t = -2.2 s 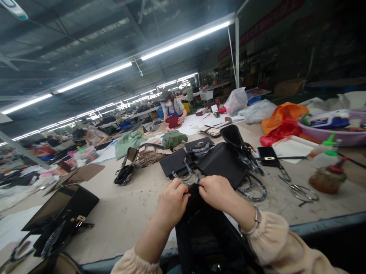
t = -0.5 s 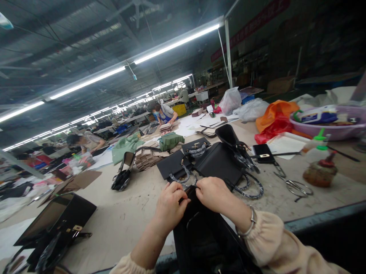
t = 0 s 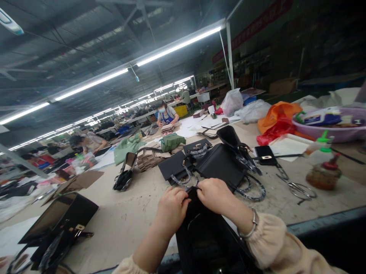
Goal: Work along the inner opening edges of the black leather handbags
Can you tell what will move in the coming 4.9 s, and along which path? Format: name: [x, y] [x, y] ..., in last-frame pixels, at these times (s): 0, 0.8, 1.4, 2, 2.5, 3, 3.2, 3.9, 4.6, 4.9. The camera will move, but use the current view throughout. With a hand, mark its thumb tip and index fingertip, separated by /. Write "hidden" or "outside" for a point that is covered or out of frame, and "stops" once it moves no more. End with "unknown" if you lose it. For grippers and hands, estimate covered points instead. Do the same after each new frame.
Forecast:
left hand: [187, 199]/[189, 199] [186, 195]/[188, 198] [184, 193]/[184, 199] [185, 193]/[186, 198] [184, 193]/[185, 197] [184, 192]/[183, 198] [184, 192]/[184, 197] [184, 191]/[183, 195] [185, 200]/[182, 191] [182, 200]/[184, 197]
right hand: [199, 188]/[201, 193] [199, 188]/[202, 194] [196, 188]/[199, 193] [195, 189]/[195, 189] [193, 187]/[191, 187] [192, 187]/[194, 190] [193, 187]/[195, 191] [194, 195]/[188, 186] [191, 187]/[192, 190] [190, 188]/[192, 189]

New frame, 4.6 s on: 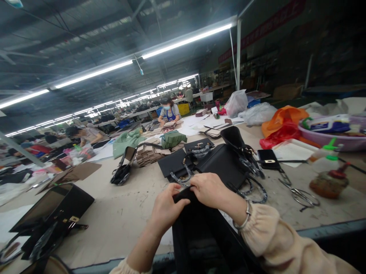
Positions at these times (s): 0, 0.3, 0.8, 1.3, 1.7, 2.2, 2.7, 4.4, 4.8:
black leather handbag with wrapped handles: [205, 236] [203, 237] [205, 237] [206, 239] [204, 243] [203, 243] [205, 244] [219, 258] [220, 261]
left hand: [186, 199]/[183, 190] [183, 199]/[185, 196] [182, 194]/[184, 200] [182, 194]/[183, 201] [181, 195]/[185, 199] [177, 197]/[180, 200] [176, 197]/[176, 203] [198, 186]/[196, 191] [194, 186]/[193, 189]
right hand: [193, 186]/[194, 189] [193, 187]/[194, 188] [193, 187]/[194, 189] [193, 190]/[187, 186] [187, 194]/[185, 191] [187, 192]/[189, 193] [192, 186]/[185, 177] [219, 207]/[205, 185] [222, 212]/[207, 186]

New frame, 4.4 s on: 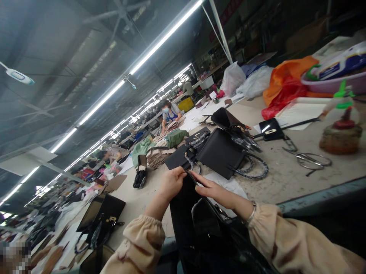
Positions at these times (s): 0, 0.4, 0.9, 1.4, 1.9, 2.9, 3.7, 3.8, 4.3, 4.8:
black leather handbag with wrapped handles: [203, 228] [205, 230] [195, 232] [192, 227] [190, 227] [189, 224] [189, 225] [190, 224] [190, 224] [188, 230]
left hand: [184, 174]/[185, 178] [182, 175]/[182, 177] [178, 185]/[178, 186] [175, 180]/[175, 186] [172, 183]/[176, 181] [164, 191]/[162, 200] [173, 181]/[171, 178] [177, 177]/[178, 171] [178, 175]/[182, 175] [181, 186]/[182, 188]
right hand: [195, 187]/[190, 171] [197, 190]/[190, 172] [196, 191]/[188, 175] [195, 191]/[188, 177] [194, 198]/[187, 176] [193, 196]/[186, 178] [191, 196]/[185, 179] [191, 195]/[185, 178] [195, 190]/[188, 178] [195, 191]/[188, 180]

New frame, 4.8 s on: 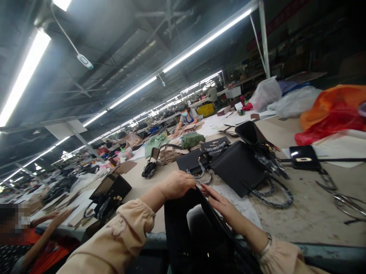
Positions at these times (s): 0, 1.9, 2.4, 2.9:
black leather handbag with wrapped handles: [196, 234] [210, 203] [196, 212] [193, 216]
left hand: [196, 189]/[195, 191] [185, 197]/[185, 192] [196, 220]/[179, 203] [202, 248]/[189, 216]
right hand: [209, 198]/[202, 185] [228, 198]/[220, 186] [210, 224]/[205, 196] [220, 243]/[218, 213]

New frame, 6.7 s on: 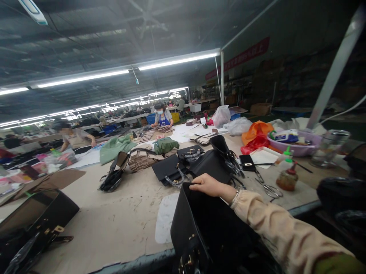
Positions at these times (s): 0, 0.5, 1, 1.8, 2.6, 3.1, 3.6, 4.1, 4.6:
black leather handbag with wrapped handles: [212, 232] [212, 230] [203, 243] [200, 242] [206, 242] [204, 239] [205, 237] [193, 223] [196, 225]
right hand: [190, 187]/[197, 193] [201, 201]/[190, 181] [188, 206]/[182, 201] [180, 203]/[180, 196] [180, 196]/[182, 197] [180, 192]/[182, 194] [180, 197]/[176, 194] [172, 192]/[175, 194] [177, 195]/[181, 195]

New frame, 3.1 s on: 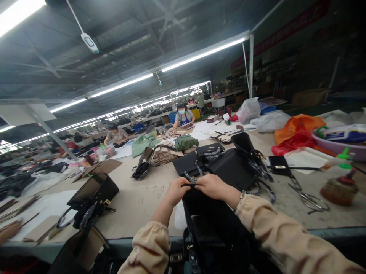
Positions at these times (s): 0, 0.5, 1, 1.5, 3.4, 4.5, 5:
black leather handbag with wrapped handles: [218, 232] [220, 231] [208, 216] [212, 218] [218, 227] [206, 241] [213, 257]
right hand: [196, 187]/[199, 189] [197, 191]/[193, 187] [190, 186]/[192, 187] [194, 189]/[198, 189] [243, 227]/[242, 241] [246, 230]/[226, 235] [238, 223]/[228, 233]

